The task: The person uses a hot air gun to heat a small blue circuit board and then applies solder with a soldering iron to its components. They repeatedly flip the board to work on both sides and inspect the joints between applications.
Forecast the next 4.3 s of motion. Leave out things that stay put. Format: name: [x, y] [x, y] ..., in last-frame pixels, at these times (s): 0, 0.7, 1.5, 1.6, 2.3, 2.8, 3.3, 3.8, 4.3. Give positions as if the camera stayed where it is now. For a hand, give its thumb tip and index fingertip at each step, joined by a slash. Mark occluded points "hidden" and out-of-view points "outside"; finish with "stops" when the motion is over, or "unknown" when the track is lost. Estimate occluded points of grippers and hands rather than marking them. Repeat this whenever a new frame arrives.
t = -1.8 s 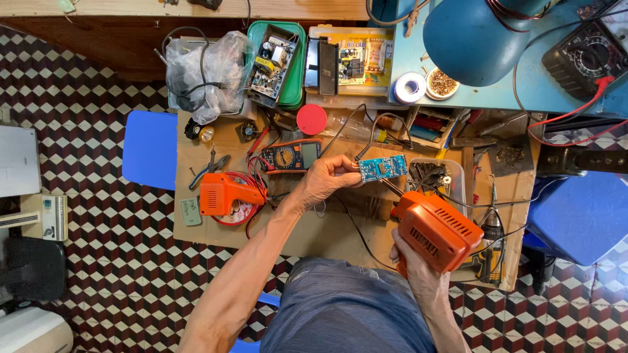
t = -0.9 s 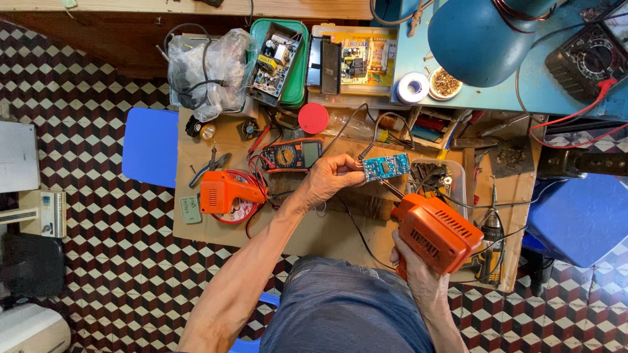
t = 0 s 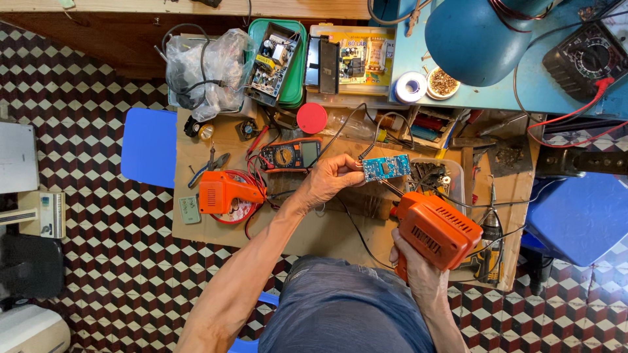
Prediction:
orange soldering gun: [436, 231] [500, 135] [460, 223] [448, 229] [435, 227] [436, 226] stops
right hand: [396, 236]/[410, 215] [454, 135]/[462, 133] [416, 225]/[420, 216] [404, 231]/[406, 225] [396, 233]/[398, 228] [395, 232]/[400, 223] stops

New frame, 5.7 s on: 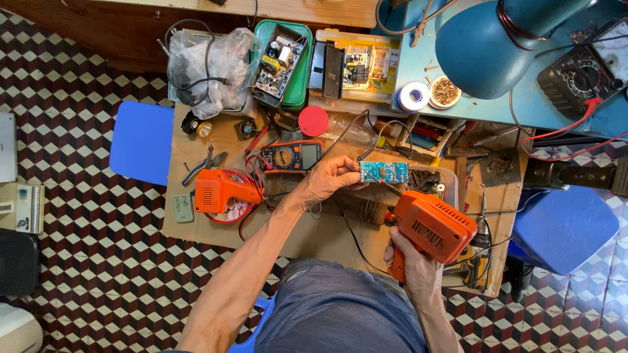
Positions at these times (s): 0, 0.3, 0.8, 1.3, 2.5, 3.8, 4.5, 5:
orange soldering gun: [433, 227] [431, 226] [433, 226] [433, 226] [435, 227] [433, 233] [440, 233] [488, 228]
right hand: [395, 232]/[399, 225] [394, 233]/[398, 224] [395, 232]/[398, 225] [396, 232]/[398, 225] [397, 232]/[400, 225] [393, 235]/[396, 230] [403, 239]/[404, 235] [477, 242]/[517, 239]

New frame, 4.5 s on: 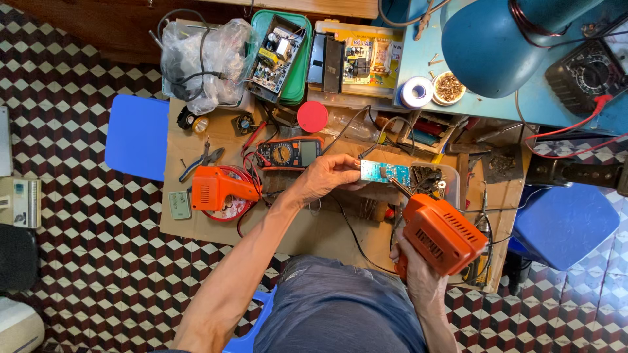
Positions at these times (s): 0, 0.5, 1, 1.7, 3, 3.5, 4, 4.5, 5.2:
small blue circuit board: [385, 173] [380, 172] [393, 177] [438, 172] [431, 165] [432, 170] [432, 172] [436, 175] [440, 177]
orange soldering gun: [442, 234] [498, 232] [473, 204] [482, 180] stops
left hand: [356, 174]/[362, 170] [351, 172]/[357, 169] [368, 176]/[372, 168] [423, 177]/[425, 169] [423, 165]/[424, 162] [425, 169]/[425, 166] [425, 170]/[424, 168] [431, 173]/[430, 170] [439, 173]/[438, 170]
right hand: [403, 240]/[404, 235] [478, 244]/[519, 242] [454, 221]/[493, 212] [422, 188]/[427, 154] [417, 187]/[416, 166] [416, 188]/[418, 157] [415, 190]/[415, 160] [417, 195]/[416, 163] [418, 194]/[415, 167]

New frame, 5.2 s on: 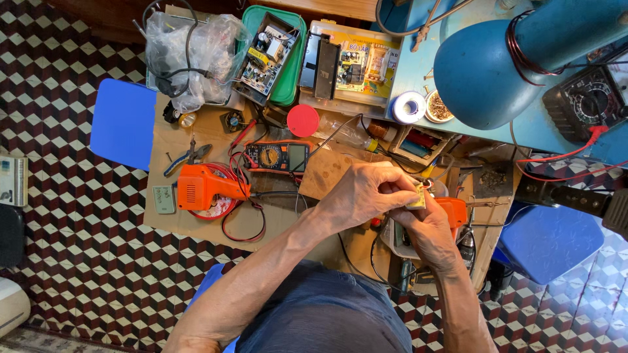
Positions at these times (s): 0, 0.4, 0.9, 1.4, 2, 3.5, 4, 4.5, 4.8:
small blue circuit board: [417, 197] [416, 197] [415, 198] [411, 193] [392, 158] [383, 152] [382, 158] stops
left hand: [414, 198]/[414, 193] [415, 198]/[414, 192] [415, 198]/[413, 193] [406, 187]/[408, 180] [368, 178]/[373, 140] [366, 173]/[367, 138] [367, 178]/[365, 147] stops
right hand: [394, 211]/[396, 181] [394, 213]/[394, 182] [394, 213]/[394, 183] [391, 206]/[391, 178] [392, 171]/[398, 136] [419, 163]/[413, 151] [416, 166]/[410, 154] [422, 167]/[412, 154] [422, 168]/[413, 154]

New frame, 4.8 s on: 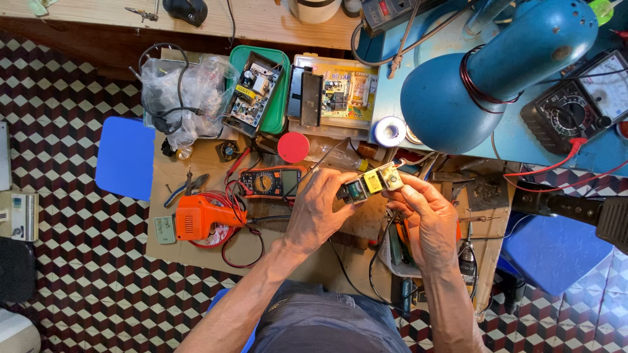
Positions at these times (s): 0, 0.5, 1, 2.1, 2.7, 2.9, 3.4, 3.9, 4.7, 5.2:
small blue circuit board: [372, 183] [374, 183] [369, 183] [379, 198] [367, 205] [366, 205] [365, 206] [355, 206] [361, 203] [349, 204]
orange soldering gun: [406, 231] [406, 231] [406, 231] [406, 231] [406, 231] [406, 231] [406, 231] [406, 231] [406, 231] [440, 260]
left hand: [358, 205]/[356, 174] [357, 205]/[357, 174] [355, 204]/[355, 172] [356, 218]/[355, 182] [354, 195]/[356, 181] [353, 194]/[355, 183] [351, 195]/[354, 184] [334, 200]/[343, 197] [352, 206]/[353, 204] [320, 204]/[330, 197]
right hand: [409, 190]/[400, 176] [410, 189]/[400, 176] [406, 192]/[397, 180] [368, 214]/[384, 185] [355, 219]/[374, 194] [353, 218]/[372, 195] [353, 218]/[371, 193] [357, 224]/[360, 193] [367, 225]/[367, 193] [424, 249]/[458, 237]

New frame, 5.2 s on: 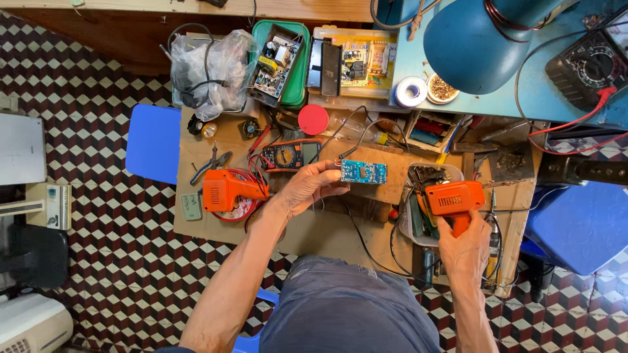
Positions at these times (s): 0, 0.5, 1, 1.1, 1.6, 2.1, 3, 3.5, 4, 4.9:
orange soldering gun: [455, 199] [453, 200] [495, 221] [519, 247] [498, 141] [471, 151] [454, 232] [407, 248] [405, 246] [403, 240]
left hand: [336, 172]/[345, 168] [334, 176]/[345, 165] [335, 173]/[346, 163] [336, 170]/[347, 159] [335, 174]/[347, 160] [336, 174]/[346, 162] [342, 176]/[355, 167] [339, 175]/[353, 166] [343, 174]/[354, 160] [345, 173]/[356, 160]
right hand: [440, 218]/[474, 206] [446, 226]/[480, 211] [470, 242]/[487, 224] [465, 258]/[479, 229] [454, 144]/[483, 129] [445, 167]/[472, 150] [402, 228]/[418, 218] [363, 241]/[372, 237] [363, 242]/[380, 231] [363, 236]/[374, 230]

